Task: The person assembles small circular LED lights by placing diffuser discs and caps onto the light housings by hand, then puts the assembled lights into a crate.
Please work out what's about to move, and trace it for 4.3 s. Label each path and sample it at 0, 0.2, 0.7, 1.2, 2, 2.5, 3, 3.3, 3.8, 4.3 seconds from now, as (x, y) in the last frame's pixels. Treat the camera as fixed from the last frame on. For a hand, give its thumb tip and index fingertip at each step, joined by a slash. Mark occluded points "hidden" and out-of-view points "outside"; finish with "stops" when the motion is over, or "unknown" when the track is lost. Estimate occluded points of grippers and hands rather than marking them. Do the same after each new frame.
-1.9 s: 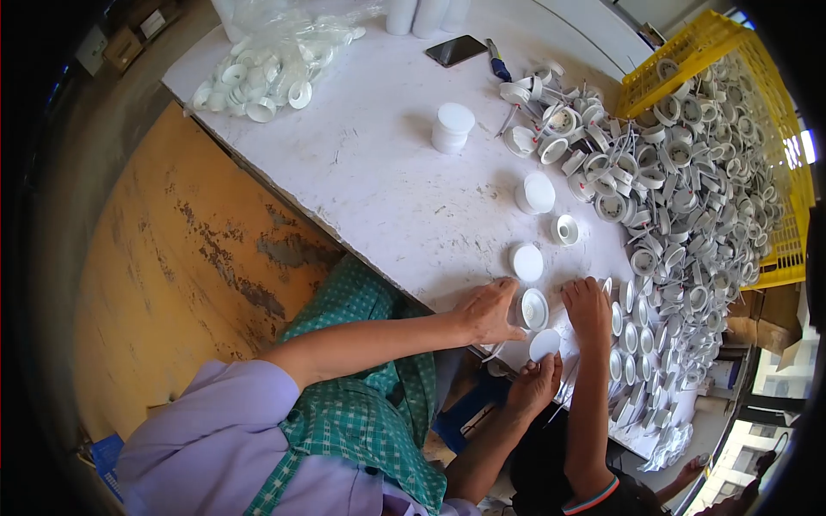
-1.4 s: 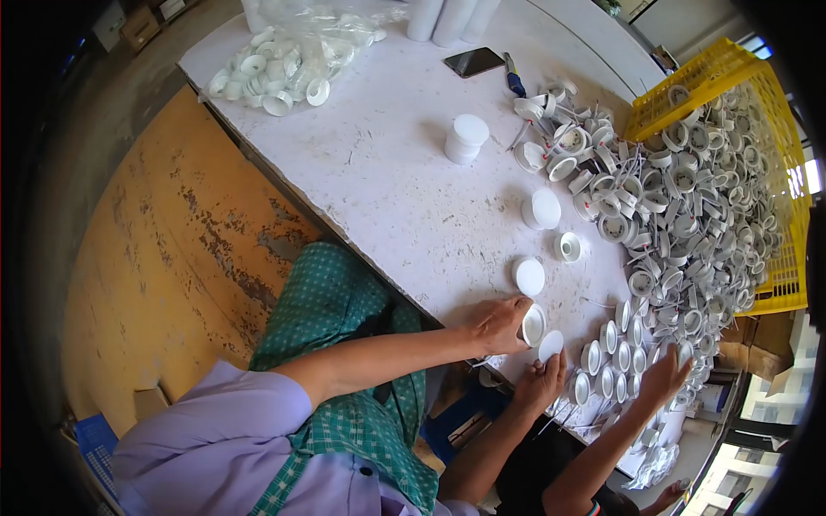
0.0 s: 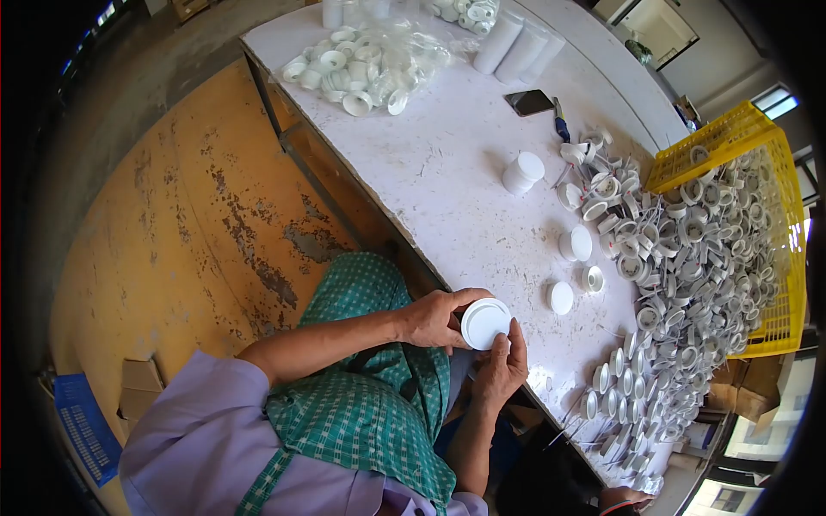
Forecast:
white round light housing with wire: (485, 321) (482, 322) (479, 323) (474, 321) (467, 322) (460, 326) (454, 326) (454, 325) (450, 320) (433, 311)
white diffuser disc: (488, 326) (485, 325) (483, 324) (476, 322) (469, 322) (461, 326) (456, 326) (455, 324) (451, 320) (436, 311)
left hand: (473, 345)/(493, 298) (469, 345)/(489, 298) (464, 349)/(484, 299) (476, 308)/(483, 302) (471, 310)/(479, 304) (467, 313)/(474, 308) (459, 312)/(465, 309) (453, 325)/(462, 311) (443, 326)/(451, 312) (430, 324)/(434, 299)
right hand: (503, 335)/(512, 321) (496, 334)/(506, 321) (495, 333)/(502, 321) (490, 331)/(496, 322) (483, 331)/(484, 323) (480, 320)/(477, 313) (469, 321)/(464, 314) (469, 321)/(465, 313) (464, 322)/(460, 315) (441, 323)/(449, 303)

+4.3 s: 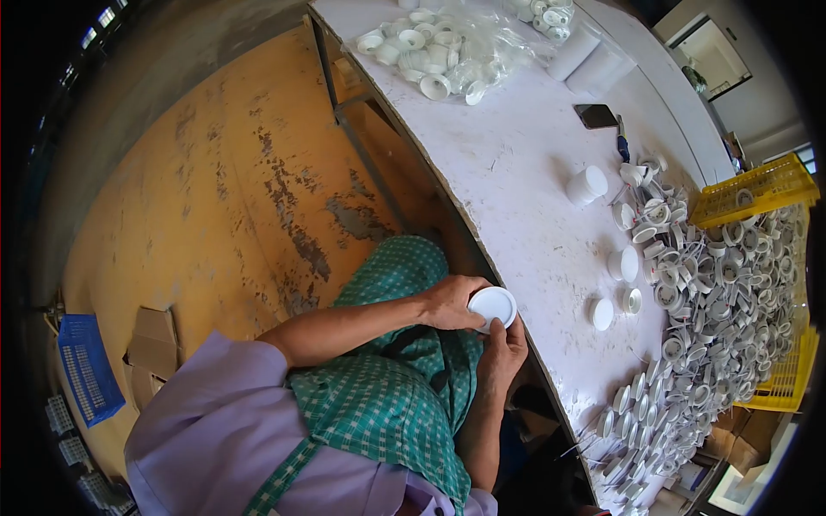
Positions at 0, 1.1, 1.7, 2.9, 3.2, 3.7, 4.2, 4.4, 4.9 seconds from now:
white round light housing with wire: (492, 308) (267, 399) hidden hidden hidden hidden hidden hidden hidden
white diffuser disc: (603, 313) hidden hidden (607, 319) (578, 325) (559, 324) (590, 312) (595, 297) (589, 320)
white diffuser disc: hidden hidden hidden hidden hidden hidden (587, 322) (601, 320) (603, 315)
left hand: (486, 320)/(491, 296) (271, 400)/(269, 402) (350, 380)/(350, 383) (264, 317)/(265, 317) (443, 302)/(447, 300) (555, 321)/(548, 321) (589, 302)/(582, 306) (591, 295)/(585, 296) (585, 313)/(579, 316)
right hand: (495, 321)/(504, 302) (472, 303)/(475, 291) (467, 314)/(471, 304) (594, 323)/(625, 325) (562, 326)/(590, 322) (557, 341)/(568, 325) (595, 336)/(590, 328) (606, 335)/(603, 331) (605, 340)/(602, 335)

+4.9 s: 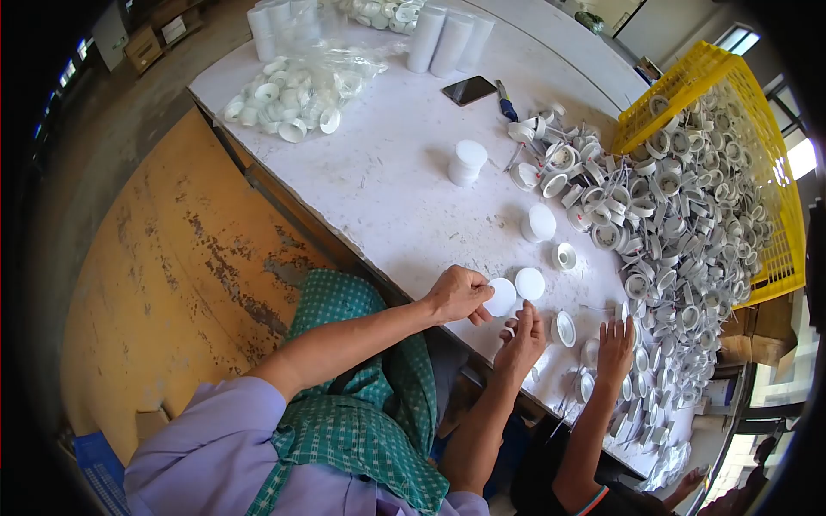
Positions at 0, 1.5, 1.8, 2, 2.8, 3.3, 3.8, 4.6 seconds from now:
white round light housing with wire: (564, 329) (526, 349) (482, 350) (465, 347) (459, 348) (456, 348) (451, 343) (441, 341)
white diffuser disc: (499, 297) (542, 369) (492, 351) (474, 348) (466, 344) (463, 345) (455, 342) (443, 341)
left hand: (492, 291)/(492, 295) (517, 369)/(528, 320) (475, 371)/(487, 321) (459, 369)/(470, 316) unknown
right hand: (531, 309)/(530, 305) (551, 378)/(555, 368) (505, 361)/(508, 349) (487, 356)/(490, 342) (478, 353)/(482, 340) (473, 353)/(479, 340) (464, 350)/(472, 340) (460, 344)/(462, 335)

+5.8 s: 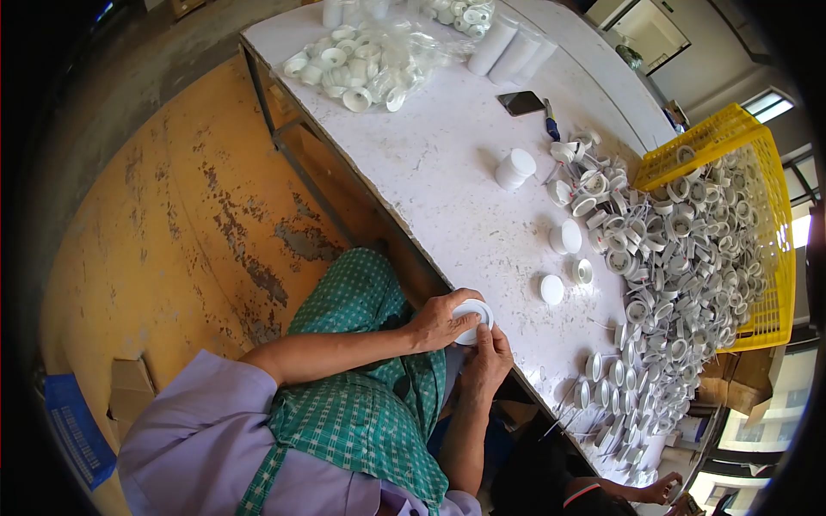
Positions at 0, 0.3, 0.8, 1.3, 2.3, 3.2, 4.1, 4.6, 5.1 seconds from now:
white round light housing with wire: (471, 321) (469, 318) (470, 321) (470, 322) (463, 324) (382, 282) hidden hidden hidden
white diffuser disc: (471, 321) (469, 318) (470, 321) (470, 322) (463, 324) (382, 282) hidden hidden hidden
left hand: (478, 318)/(479, 304) (476, 314)/(478, 300) (476, 317)/(480, 300) (472, 317)/(482, 303) (459, 326)/(475, 308) (374, 266)/(394, 256) (262, 445)/(260, 445) (266, 443)/(264, 440) (240, 424)/(238, 421)
right hand: (485, 325)/(484, 321) (477, 326)/(483, 313) (478, 327)/(485, 315) (479, 330)/(485, 319) (477, 326)/(475, 326) (465, 316)/(466, 304) (397, 299)/(399, 290) (465, 306)/(470, 298) (540, 289)/(565, 296)

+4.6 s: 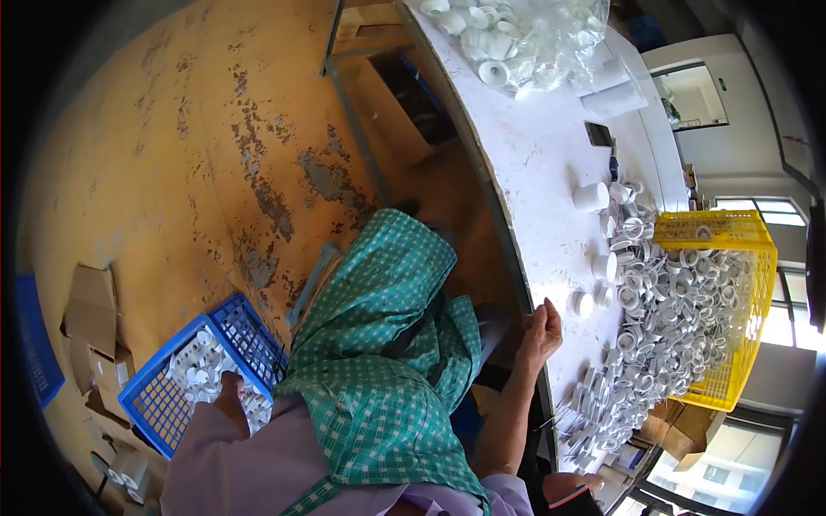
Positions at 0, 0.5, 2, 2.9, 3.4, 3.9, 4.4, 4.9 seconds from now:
white diffuser disc: (585, 304) (587, 306) (532, 333) (519, 335) (512, 335) (520, 336) (532, 343) (552, 381)
left hand: (240, 391)/(237, 387) (218, 368)/(215, 365) (540, 335)/(534, 336) (527, 333)/(518, 338) (521, 333)/(511, 336) (528, 336)/(522, 337) (531, 340)/(533, 339) (568, 355)/(566, 345)
right hand: (542, 308)/(543, 301) (580, 305)/(592, 315) (540, 340)/(536, 332) (527, 339)/(525, 333) (526, 342)/(518, 333) (528, 342)/(522, 337) (540, 348)/(536, 345) (559, 386)/(556, 383)

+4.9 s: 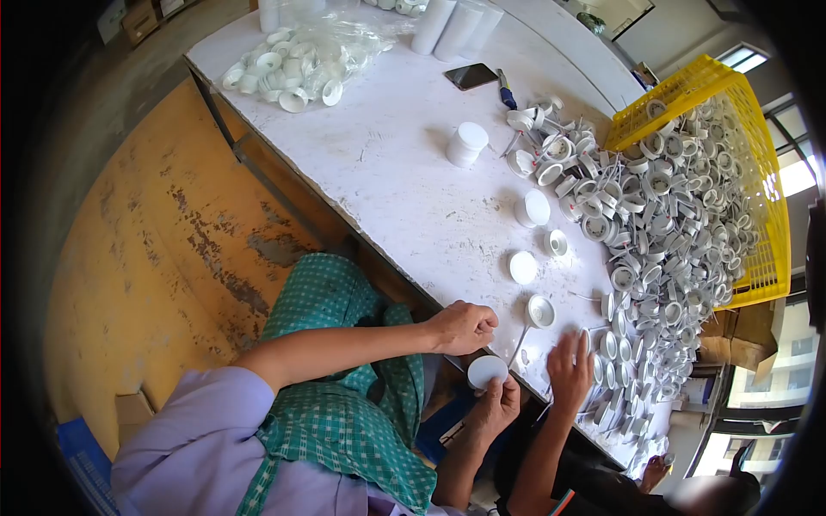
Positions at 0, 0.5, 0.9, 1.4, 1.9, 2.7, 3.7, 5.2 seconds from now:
white diffuser disc: (488, 373) (522, 392) (534, 386) (473, 337) (449, 325) (441, 315) (432, 313) (413, 309)
white round light housing with wire: (539, 311) (546, 314) (540, 316) (445, 322) (426, 320) (430, 317) (422, 314) (403, 310)
left hand: (491, 337)/(491, 325) (547, 338)/(526, 300) (530, 340)/(530, 296) (451, 346)/(457, 293) (437, 345)/(441, 295) (436, 329)/(437, 295) (425, 320)/(429, 291) (410, 296)/(416, 296)
right hand: (496, 378)/(495, 374) (531, 397)/(528, 394) (543, 390)/(542, 383) (486, 342)/(488, 327) (462, 331)/(464, 316) (458, 324)/(460, 311) (445, 320)/(449, 311) (428, 314)/(432, 315)

